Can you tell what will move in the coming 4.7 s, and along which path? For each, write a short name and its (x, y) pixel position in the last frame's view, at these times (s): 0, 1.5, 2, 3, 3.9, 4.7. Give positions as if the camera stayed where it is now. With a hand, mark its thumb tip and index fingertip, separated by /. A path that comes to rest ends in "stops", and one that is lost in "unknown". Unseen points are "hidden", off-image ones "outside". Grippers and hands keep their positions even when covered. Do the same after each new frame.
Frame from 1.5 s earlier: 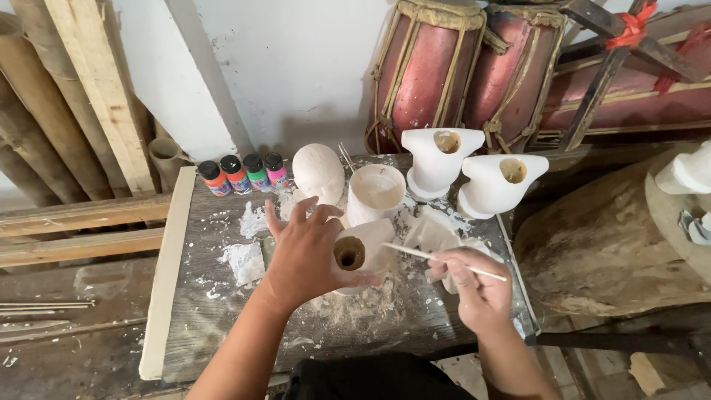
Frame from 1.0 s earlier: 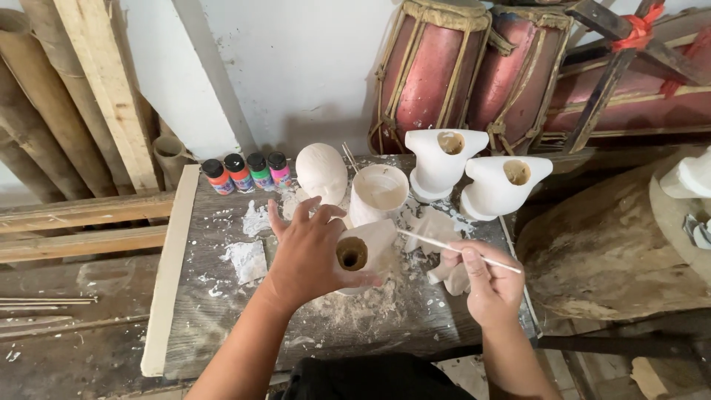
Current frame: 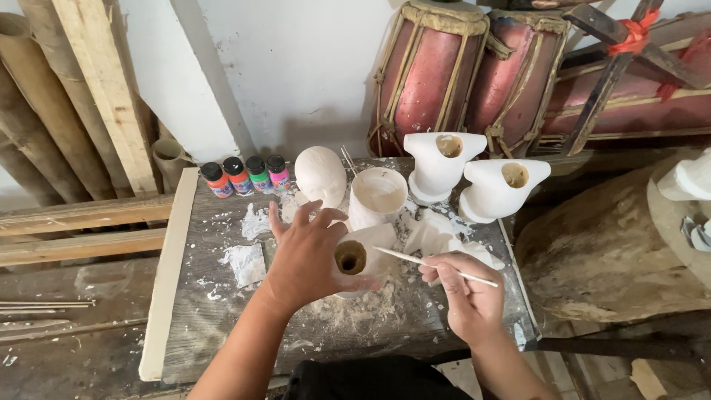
thin white paintbrush: (435, 267) (433, 261) (443, 244) (448, 238) (433, 244) (433, 253)
right hand: (442, 268)/(424, 260) (437, 259)/(420, 255) (447, 240)/(428, 243) (454, 232)/(435, 237) (438, 237)/(417, 242) (438, 242)/(419, 251)

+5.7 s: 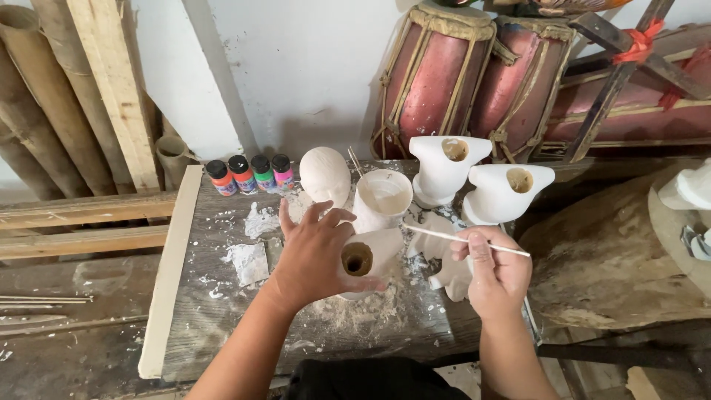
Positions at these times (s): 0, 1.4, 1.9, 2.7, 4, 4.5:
thin white paintbrush: (465, 240) (457, 241) (456, 245) (467, 240) (461, 241) (451, 250)
right hand: (475, 234)/(454, 242) (467, 233)/(445, 240) (463, 244)/(446, 245) (477, 234)/(457, 241) (471, 237)/(450, 242) (461, 245)/(440, 254)

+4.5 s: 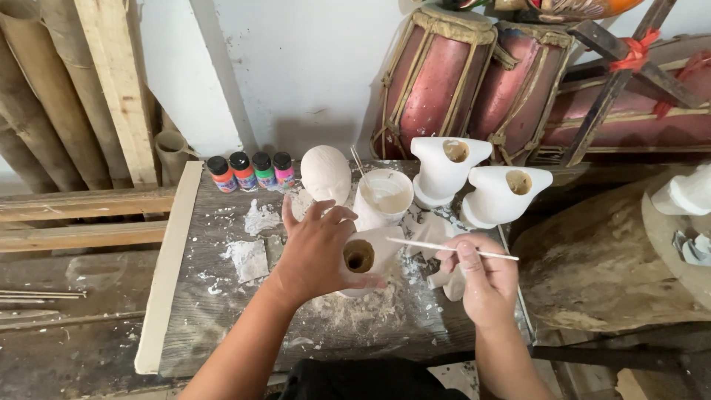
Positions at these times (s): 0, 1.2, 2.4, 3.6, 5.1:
thin white paintbrush: (452, 249) (458, 253) (471, 249) (466, 258) (469, 230)
right hand: (462, 244)/(441, 252) (471, 248)/(450, 254) (483, 250)/(468, 244) (469, 265)/(463, 252) (477, 227)/(459, 231)

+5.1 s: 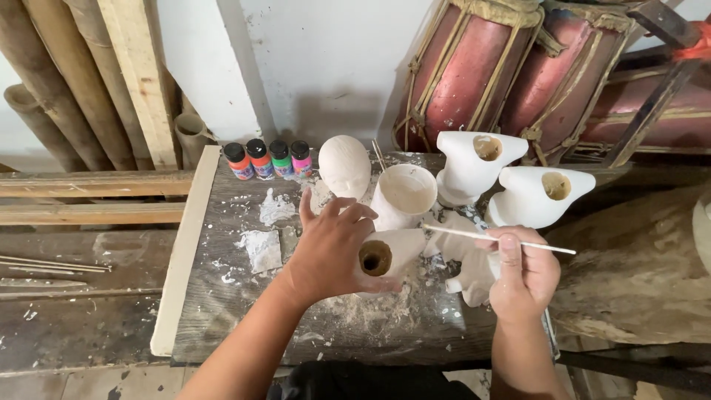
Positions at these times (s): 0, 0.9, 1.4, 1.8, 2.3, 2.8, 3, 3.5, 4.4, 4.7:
thin white paintbrush: (499, 239) (486, 250) (500, 248) (489, 256) (485, 256) (503, 247) (483, 255) (498, 250) (476, 261) (492, 251)
right hand: (508, 237)/(486, 239) (494, 243)/(473, 248) (508, 244)/(485, 247) (497, 250)/(474, 252) (491, 249)/(471, 251) (511, 244)/(488, 246) (490, 250)/(472, 254) (505, 244)/(484, 249) (482, 255)/(459, 259) (499, 252)/(480, 247)

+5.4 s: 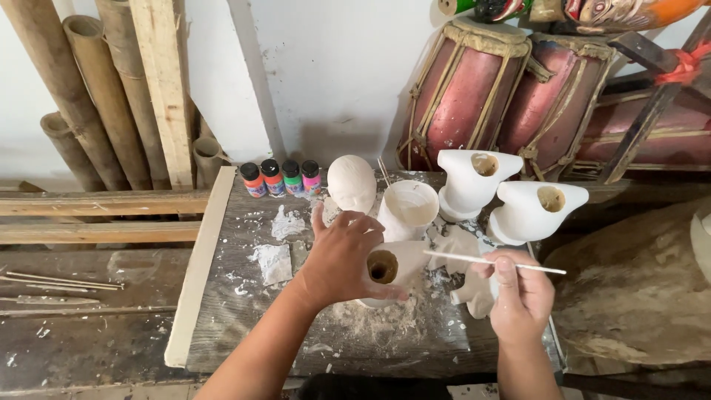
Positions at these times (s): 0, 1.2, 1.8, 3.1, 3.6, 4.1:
thin white paintbrush: (494, 262) (482, 271) (497, 263) (500, 270) (467, 258) (474, 271)
right hand: (501, 265)/(489, 258) (488, 274)/(473, 267) (504, 262)/(487, 260) (508, 266)/(489, 268) (480, 253)/(467, 259) (481, 266)/(466, 270)

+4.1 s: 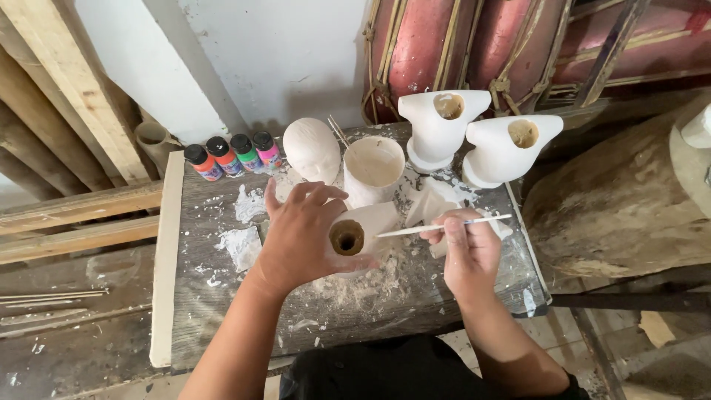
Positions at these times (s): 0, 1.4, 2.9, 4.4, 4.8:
thin white paintbrush: (443, 226) (469, 215) (443, 225) (468, 215) (462, 215)
right hand: (449, 220)/(435, 226) (478, 209)/(462, 215) (448, 219)/(434, 226) (482, 210)/(461, 216) (475, 210)/(456, 216)

